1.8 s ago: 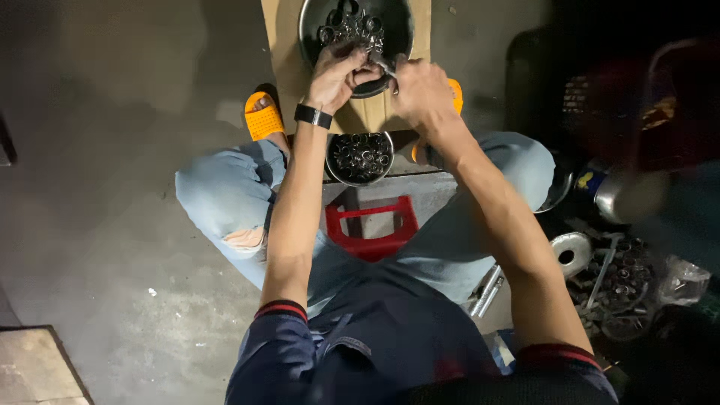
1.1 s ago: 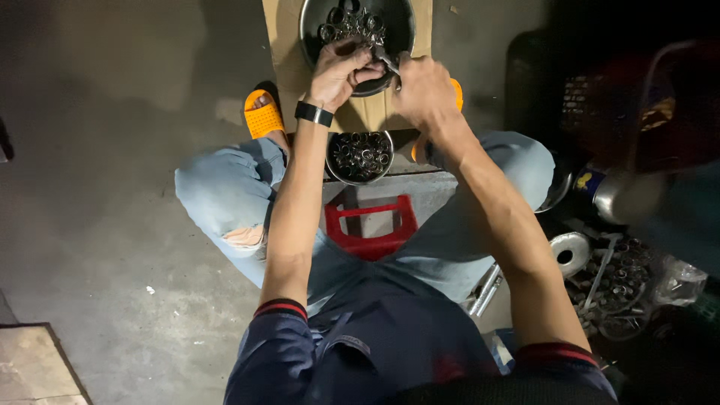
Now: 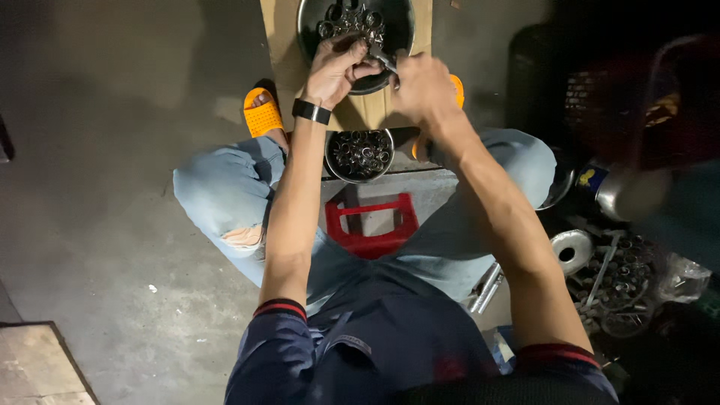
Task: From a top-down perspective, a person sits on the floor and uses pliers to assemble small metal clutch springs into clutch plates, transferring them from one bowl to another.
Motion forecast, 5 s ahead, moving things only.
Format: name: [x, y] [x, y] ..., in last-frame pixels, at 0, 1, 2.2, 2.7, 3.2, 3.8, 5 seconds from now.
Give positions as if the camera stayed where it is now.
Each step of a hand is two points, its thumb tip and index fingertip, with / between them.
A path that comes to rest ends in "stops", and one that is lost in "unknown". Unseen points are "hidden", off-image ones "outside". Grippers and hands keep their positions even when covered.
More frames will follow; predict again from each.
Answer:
metal pliers: [388, 64] [493, 20] hidden hidden hidden [442, 35] [391, 66]
left hand: [363, 48]/[368, 43] [334, 44]/[337, 44] [397, 181]/[392, 169] [365, 163]/[357, 164] [314, 53]/[315, 46] [357, 60]/[355, 54] [370, 61]/[364, 35]
right hand: [396, 75]/[409, 85] [483, 18]/[493, 28] unknown

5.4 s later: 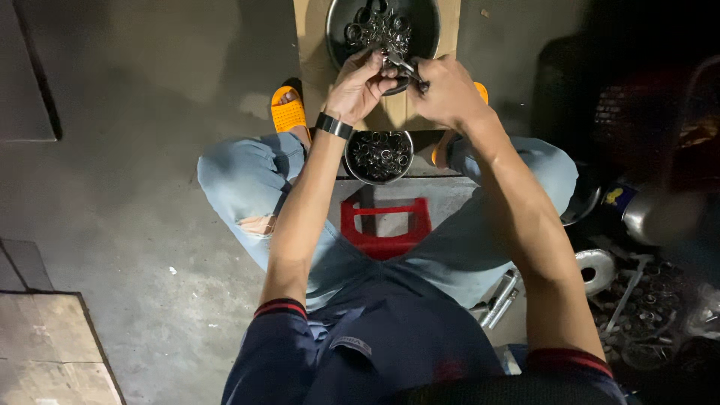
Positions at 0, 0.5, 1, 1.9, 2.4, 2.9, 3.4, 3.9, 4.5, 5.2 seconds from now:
left hand: [380, 60]/[382, 56] [377, 59]/[384, 52] [378, 64]/[389, 43] [380, 63]/[390, 47] [386, 66]/[395, 61] [383, 63]/[395, 42] [383, 59]/[396, 46] [382, 60]/[392, 47] [388, 65]/[394, 59] [382, 65]/[388, 44]
right hand: [415, 82]/[422, 86] [412, 83]/[424, 89] [415, 90]/[423, 97] [414, 87]/[430, 92] [416, 85]/[429, 95] [420, 92]/[430, 102] [417, 86]/[433, 96] [415, 89]/[431, 96] [417, 85]/[432, 88] [419, 77]/[423, 68]

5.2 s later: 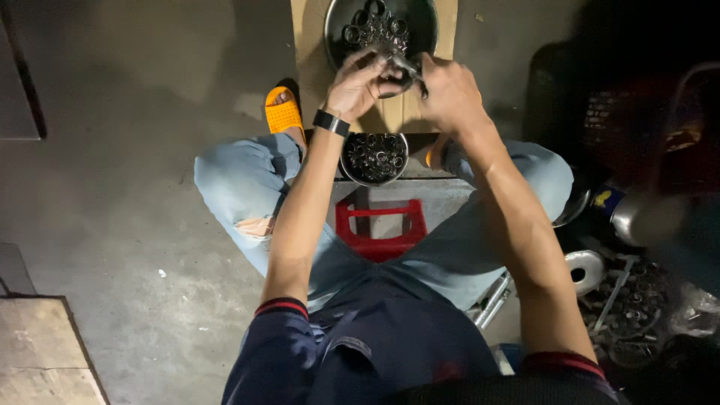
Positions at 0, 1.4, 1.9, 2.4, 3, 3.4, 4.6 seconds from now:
metal pliers: [412, 72] hidden hidden hidden [601, 33] [581, 36] [406, 77]
left hand: [380, 67]/[385, 46] [411, 127]/[405, 114] [376, 153]/[356, 143] [380, 83]/[380, 78] [374, 34]/[375, 25] [383, 65]/[380, 66] [371, 66]/[378, 46]

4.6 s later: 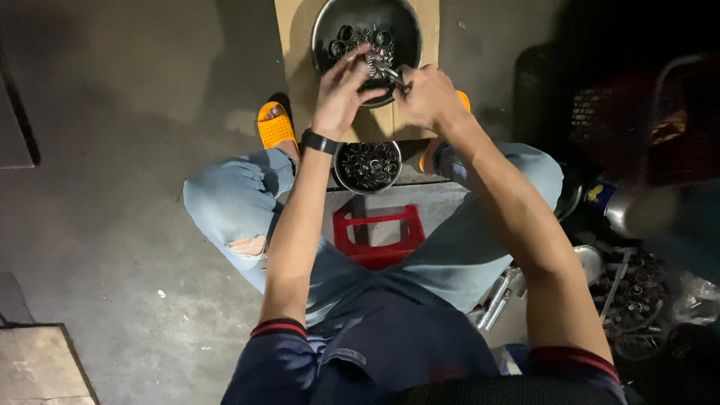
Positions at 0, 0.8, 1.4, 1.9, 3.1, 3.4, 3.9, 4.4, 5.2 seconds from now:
left hand: [362, 68]/[367, 49] [367, 74]/[375, 61] [369, 76]/[372, 68] [370, 73]/[376, 69] [371, 77]/[376, 66] [371, 73]/[376, 71] [370, 73]/[375, 66] [370, 77]/[372, 63] [371, 81]/[373, 61]
right hand: [400, 87]/[406, 90] [404, 94]/[412, 99] [402, 93]/[403, 83] [400, 92]/[409, 95] [399, 94]/[402, 95] [404, 96]/[410, 100] [401, 95]/[407, 98] [399, 98]/[413, 106] [400, 99]/[418, 106]

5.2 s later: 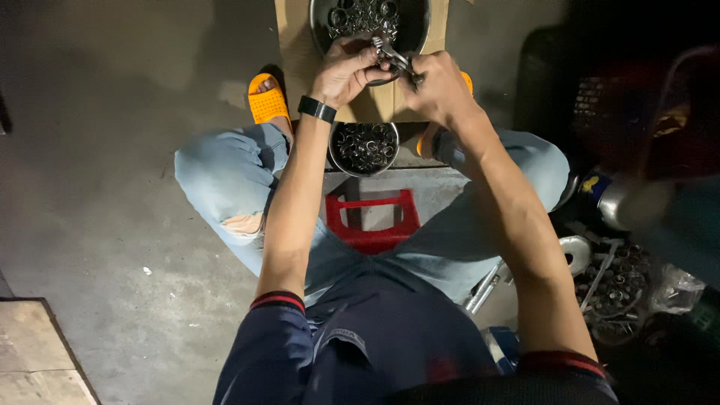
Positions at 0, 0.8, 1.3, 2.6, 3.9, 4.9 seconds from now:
left hand: [372, 57]/[376, 35] [373, 49]/[379, 43] [372, 49]/[380, 34] [372, 50]/[377, 36] [374, 47]/[377, 37] [383, 51]/[386, 46]
right hand: [403, 78]/[423, 86] [406, 71]/[414, 75] [403, 76]/[415, 82] [403, 77]/[419, 84] [403, 76]/[410, 77] [411, 77]/[420, 73]

